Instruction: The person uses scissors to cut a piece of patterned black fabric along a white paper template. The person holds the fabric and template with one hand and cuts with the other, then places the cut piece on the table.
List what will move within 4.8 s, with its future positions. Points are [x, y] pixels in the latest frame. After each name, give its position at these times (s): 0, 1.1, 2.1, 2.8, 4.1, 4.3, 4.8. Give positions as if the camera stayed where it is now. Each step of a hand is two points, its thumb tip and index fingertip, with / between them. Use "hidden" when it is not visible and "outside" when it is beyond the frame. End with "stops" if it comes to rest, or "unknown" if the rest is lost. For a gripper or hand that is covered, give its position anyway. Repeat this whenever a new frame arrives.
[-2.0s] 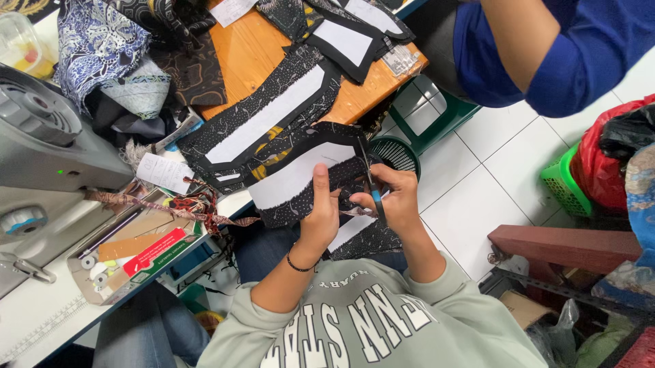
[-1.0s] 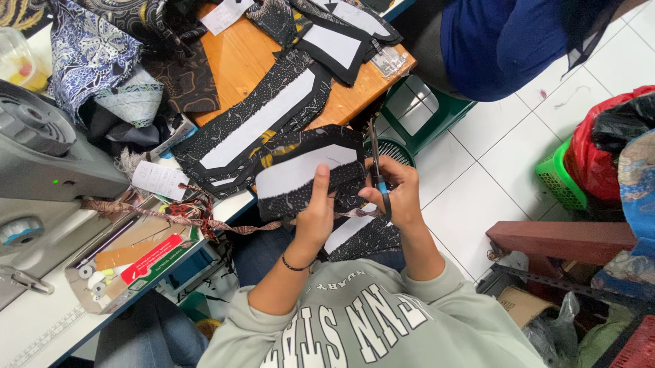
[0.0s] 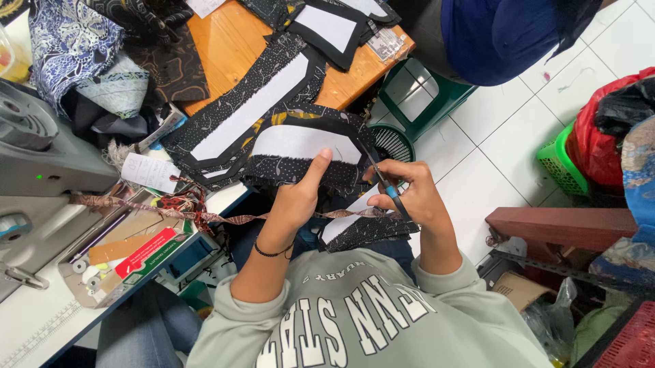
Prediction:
blue-handled scissors: [385, 183] [385, 180] [389, 169] [384, 137] [355, 182] [355, 182] [357, 189]
black patterned fabric piece with white template: [305, 148] [308, 153] [313, 155] [288, 76] [295, 125] [295, 125] [295, 133]
left hand: [325, 156]/[330, 154] [333, 160]/[338, 161] [343, 165]/[349, 161] [300, 107]/[300, 101] [302, 151]/[307, 136] [302, 151]/[306, 134] [283, 138]/[288, 122]
right hand: [366, 205]/[370, 179] [367, 198]/[375, 177] [366, 181]/[377, 163] [344, 155]/[359, 134] [338, 200]/[344, 181] [338, 200]/[344, 181] [339, 206]/[347, 189]

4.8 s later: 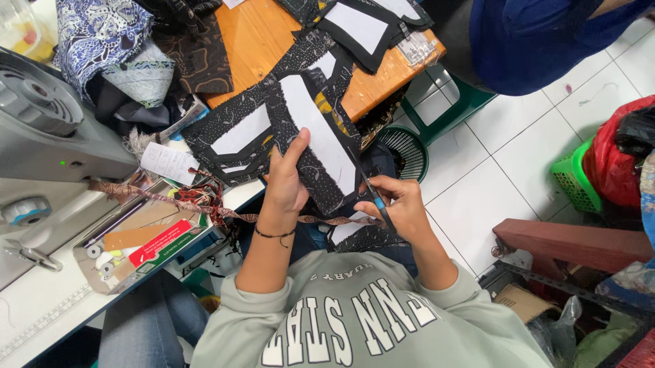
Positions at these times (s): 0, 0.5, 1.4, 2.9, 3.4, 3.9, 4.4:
blue-handled scissors: [372, 193] [374, 196] [375, 196] [377, 190] [380, 187] stops
black patterned fabric piece with white template: [315, 133] [313, 133] [310, 132] [326, 143] [328, 143] [327, 127] [324, 124]
left hand: [304, 137]/[308, 121] [314, 146]/[317, 134] [318, 153]/[322, 147] [326, 159]/[327, 140] [333, 161]/[329, 138] [326, 149]/[328, 134] [323, 151]/[327, 146]
right hand: [354, 209]/[362, 193] [357, 213]/[364, 193] [363, 202]/[365, 191] [365, 200]/[364, 181] [364, 196]/[367, 177] [363, 194]/[369, 178] [359, 193]/[364, 177]

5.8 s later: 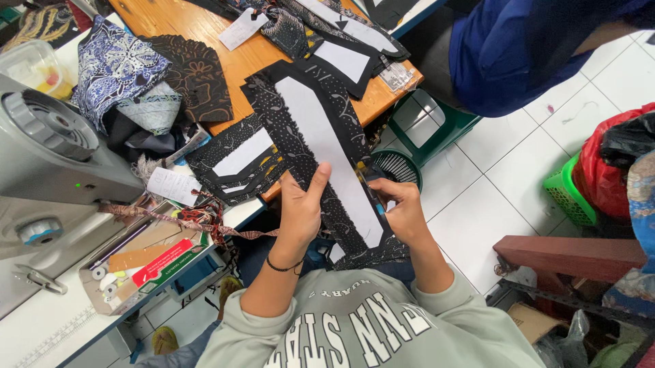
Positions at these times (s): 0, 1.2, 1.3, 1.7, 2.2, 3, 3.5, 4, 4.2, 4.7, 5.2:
blue-handled scissors: [375, 199] [374, 200] [374, 199] [376, 198] [369, 202] [382, 203] [381, 201] [390, 202] stops
black patterned fabric piece with white template: [323, 155] [333, 163] [334, 164] [337, 167] [333, 173] [350, 180] [348, 179] [354, 181] [352, 181] [355, 186] [358, 188]
left hand: [325, 166]/[328, 162] [329, 165]/[335, 161] [330, 166]/[336, 162] [335, 171]/[336, 161] [324, 161]/[322, 148] [340, 166]/[345, 161] [337, 165]/[343, 158] [343, 172]/[352, 175] [337, 164]/[341, 153] [341, 166]/[351, 167] [345, 168]/[353, 180]

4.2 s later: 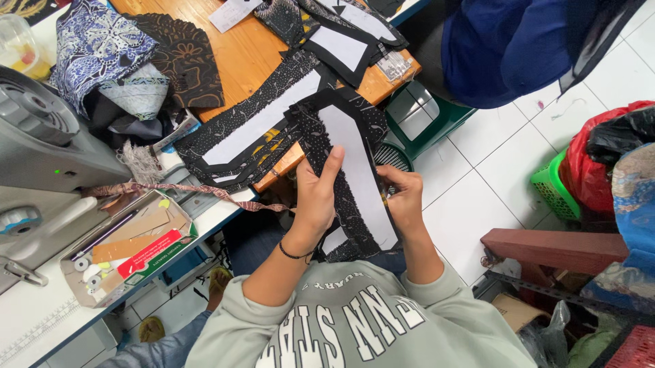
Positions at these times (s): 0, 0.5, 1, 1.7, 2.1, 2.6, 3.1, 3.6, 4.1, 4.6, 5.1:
blue-handled scissors: [387, 191] [380, 189] [385, 189] [384, 184] [382, 186] [382, 181] [399, 165] [427, 165] [428, 154] [435, 153] [368, 189]
black patterned fabric piece with white template: [351, 170] [354, 175] [356, 176] [357, 182] [358, 184] [359, 181] [360, 177] [369, 207] [346, 175] [374, 173] [321, 162]
left hand: [336, 152]/[340, 140] [340, 153]/[349, 154] [344, 156]/[351, 168] [343, 149]/[346, 158] [346, 153]/[354, 153] [351, 156]/[358, 158] [359, 152]/[369, 149] [380, 202]/[382, 189] [342, 191]/[356, 174] [355, 182]/[339, 128] [321, 146]/[317, 131]
right hand: [362, 188]/[368, 176] [361, 191]/[365, 174] [361, 184]/[366, 170] [360, 187]/[365, 173] [360, 185]/[366, 173] [363, 178]/[367, 168] [381, 165]/[383, 156] [396, 168]/[412, 153] [395, 161]/[410, 146] [398, 165]/[412, 145] [349, 209]/[352, 183]

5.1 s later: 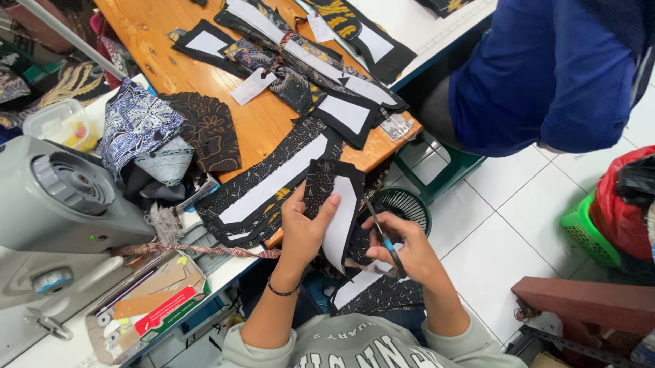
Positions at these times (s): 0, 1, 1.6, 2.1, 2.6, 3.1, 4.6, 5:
black patterned fabric piece with white template: [337, 212] [338, 222] [336, 221] [337, 221] [337, 220] [342, 222] stops
left hand: [336, 197]/[333, 183] [340, 207]/[338, 191] [337, 208]/[335, 192] [339, 209]/[337, 193] [339, 210]/[336, 194] [343, 212]/[339, 194] stops
right hand: [365, 255]/[367, 229] [355, 247]/[362, 231] stops

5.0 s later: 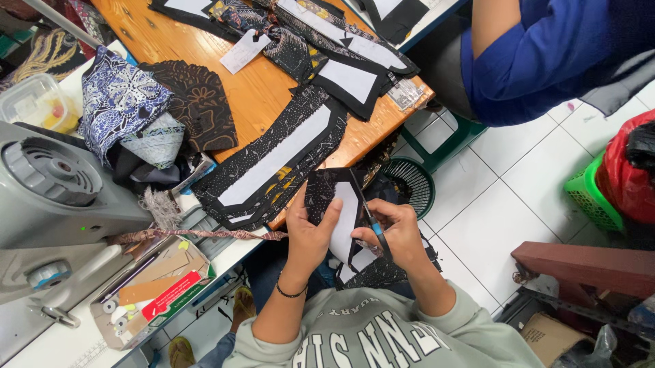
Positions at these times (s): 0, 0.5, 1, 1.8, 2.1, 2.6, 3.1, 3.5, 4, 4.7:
blue-handled scissors: [372, 220] [374, 216] [410, 201] [379, 211] [372, 226] [370, 211] [369, 212] [369, 211] [373, 208] [374, 206]
black patterned fabric piece with white template: [338, 213] [341, 217] [358, 246] [296, 192] [300, 185] [302, 191] [302, 195] [302, 198] [307, 205] [311, 210]
left hand: [340, 202]/[332, 179] [345, 206]/[341, 190] [363, 244]/[365, 225] [296, 180]/[297, 143] [291, 176]/[294, 138] [311, 181]/[305, 145] [309, 186]/[303, 150] [310, 187]/[302, 152] [322, 193]/[315, 158] [325, 201]/[322, 168]
right hand: [352, 235]/[357, 220] [355, 228]/[360, 212] [381, 215]/[389, 197] [358, 225]/[363, 198] [353, 244]/[352, 219] [350, 228]/[354, 203] [347, 226]/[354, 206] [346, 224]/[356, 207] [349, 224]/[359, 202] [351, 214]/[362, 196]

